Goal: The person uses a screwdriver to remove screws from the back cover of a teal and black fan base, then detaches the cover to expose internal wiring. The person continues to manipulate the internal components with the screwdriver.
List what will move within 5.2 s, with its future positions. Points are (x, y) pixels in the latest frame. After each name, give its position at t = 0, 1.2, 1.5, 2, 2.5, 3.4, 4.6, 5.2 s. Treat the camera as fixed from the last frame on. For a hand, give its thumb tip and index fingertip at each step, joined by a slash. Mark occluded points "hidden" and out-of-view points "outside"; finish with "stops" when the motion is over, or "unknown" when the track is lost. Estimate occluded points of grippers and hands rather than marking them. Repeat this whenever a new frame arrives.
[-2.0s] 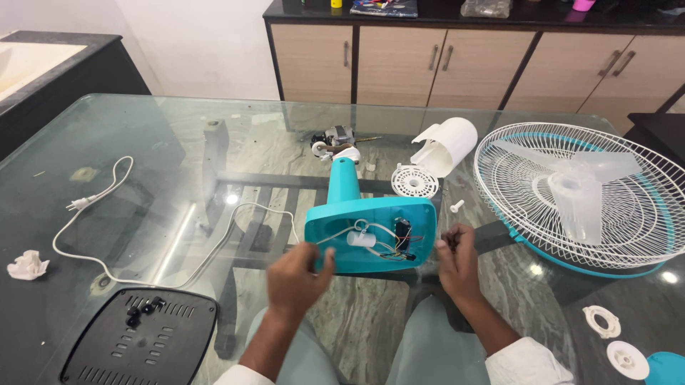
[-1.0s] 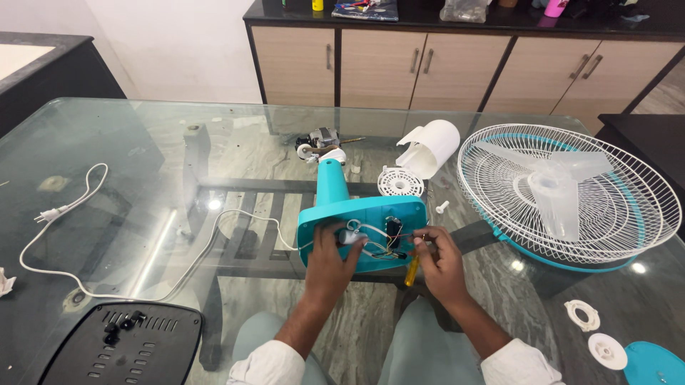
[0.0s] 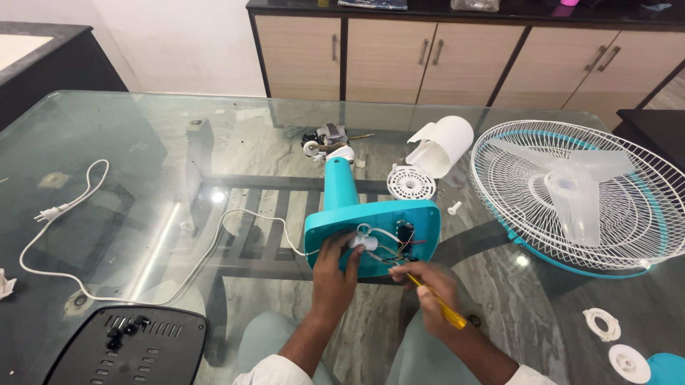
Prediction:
yellow-handled screwdriver: (444, 308) (396, 280) (396, 280) (389, 282) (380, 285) (373, 285) (387, 277) (386, 282)
left hand: (360, 249)/(354, 233) (359, 249)/(359, 235) (359, 249)/(360, 235) (362, 255)/(369, 240) (359, 249)/(366, 237) (360, 249)/(363, 237) (363, 256)/(371, 243) (363, 256)/(369, 245)
right hand: (419, 286)/(403, 266) (372, 257)/(385, 257) (372, 257)/(385, 257) (363, 263)/(380, 257) (377, 266)/(377, 254) (372, 268)/(361, 268) (389, 252)/(370, 264) (381, 263)/(372, 268)

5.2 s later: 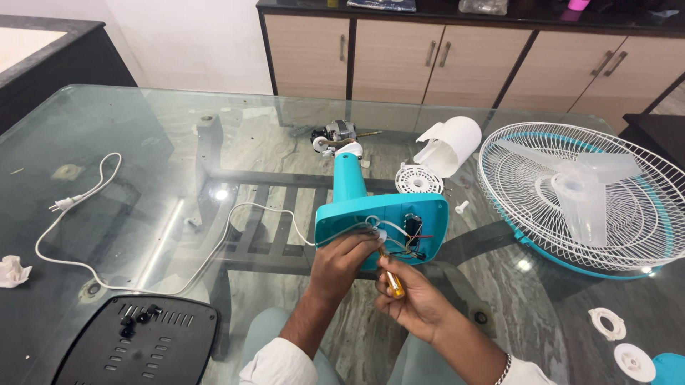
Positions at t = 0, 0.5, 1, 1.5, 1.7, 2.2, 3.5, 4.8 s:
yellow-handled screwdriver: (393, 277) (390, 280) (395, 278) (401, 272) (400, 270) (394, 272) (391, 237) (405, 274)
left hand: (372, 251)/(378, 240) (372, 238)/(369, 222) (372, 238)/(370, 229) (376, 243)/(380, 216) (366, 240)/(351, 187) (367, 238)/(353, 196) (372, 248)/(354, 210) (370, 248)/(352, 212)
right hand: (388, 258)/(379, 263) (394, 265)/(373, 260) (399, 263)/(376, 260) (401, 258)/(378, 255) (400, 255)/(374, 252) (392, 252)/(372, 252) (389, 243)/(383, 238) (396, 252)/(381, 255)

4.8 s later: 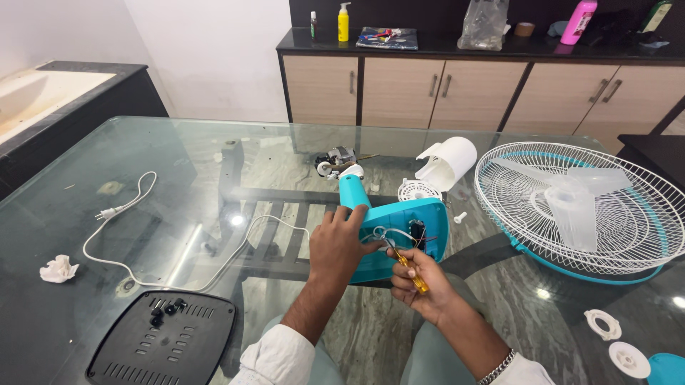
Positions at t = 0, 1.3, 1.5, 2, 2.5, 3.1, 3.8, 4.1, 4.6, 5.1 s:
left hand: (379, 245)/(363, 212) (381, 244)/(371, 203) (383, 243)/(391, 233) (385, 245)/(387, 243) (382, 241)/(384, 238) (382, 243)/(385, 237) (380, 242)/(385, 221) (383, 241)/(381, 235) (385, 247)/(390, 244) (383, 244)/(386, 242)

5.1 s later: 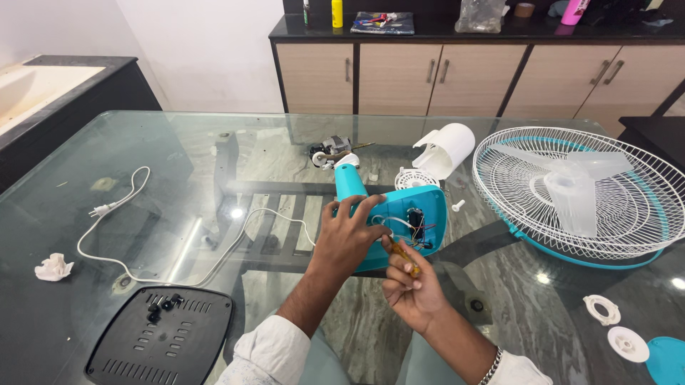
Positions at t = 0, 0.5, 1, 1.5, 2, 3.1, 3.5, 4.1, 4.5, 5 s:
yellow-handled screwdriver: (405, 259) (403, 265) (404, 261) (410, 259) (407, 268) (410, 269) (406, 262) (406, 265) (405, 268) (467, 223)
left hand: (379, 236)/(382, 234) (382, 240)/(383, 234) (383, 240)/(382, 233) (379, 236)/(382, 233) (380, 237)/(384, 233) (378, 234)/(380, 230) (377, 235)/(380, 231) (376, 231)/(374, 228) (380, 231)/(380, 220) (376, 234)/(377, 230)
right hand: (404, 242)/(384, 240) (397, 242)/(378, 248) (400, 241)/(382, 242) (399, 235)/(384, 243) (395, 242)/(386, 246) (398, 242)/(382, 242) (401, 238)/(385, 245) (399, 239)/(381, 243) (387, 248)/(394, 248) (442, 214)/(454, 203)

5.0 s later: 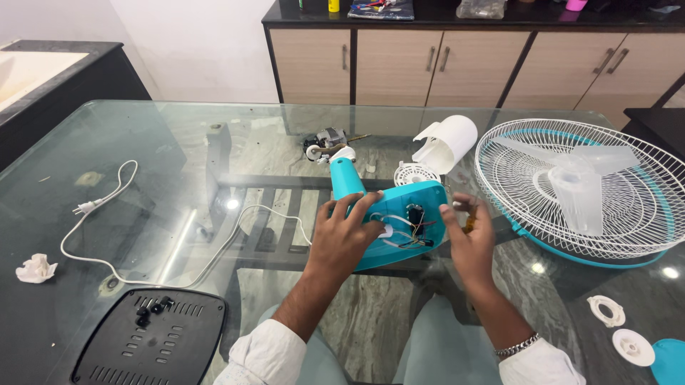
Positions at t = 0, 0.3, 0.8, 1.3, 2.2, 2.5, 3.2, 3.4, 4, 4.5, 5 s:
teal fan base: (384, 215) (383, 216) (366, 221) (367, 223) (363, 225) (363, 225) (365, 221) stops
yellow-handled screwdriver: (470, 220) (454, 220) (440, 218) (443, 222) (448, 231) (461, 237) (417, 275) (417, 270) (423, 269) (429, 265) (412, 261)
white cylindrical capacitor: (386, 231) (384, 233) (369, 278) stops
left hand: (376, 233)/(376, 229) (382, 233)/(373, 226) (323, 239)/(315, 231) (214, 290)/(211, 282) (238, 290)/(239, 273) (338, 271)/(339, 256) (392, 228)/(397, 220) (390, 226)/(397, 219) (390, 223)/(397, 216) (399, 233)/(405, 230) (397, 234)/(403, 227)
right hand: (443, 211)/(456, 199) (424, 224)/(432, 211) (429, 224)/(432, 212) (451, 215)/(440, 221) (460, 214)/(444, 222) (472, 217)/(455, 209) (413, 242)/(394, 244) (416, 238)/(396, 240) (417, 238)/(400, 239) (421, 234)/(412, 240) (423, 245)/(398, 243)

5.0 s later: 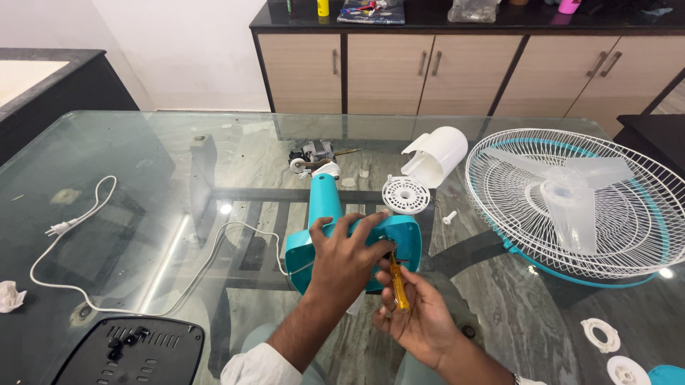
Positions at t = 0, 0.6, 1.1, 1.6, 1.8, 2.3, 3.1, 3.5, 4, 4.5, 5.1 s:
yellow-handled screwdriver: (398, 286) (406, 291) (407, 282) (403, 291) (403, 295) (401, 287) (397, 287) (392, 295) (394, 289) (392, 299) (399, 291)
right hand: (409, 269)/(383, 266) (406, 268)/(393, 272) (412, 270)/(386, 267) (405, 267)/(385, 269) (399, 268)/(385, 270) (410, 276)/(385, 271) (406, 274)/(381, 270) (396, 276)/(385, 279) (403, 278)/(383, 278) (396, 275)/(383, 283) (406, 280)/(385, 280)

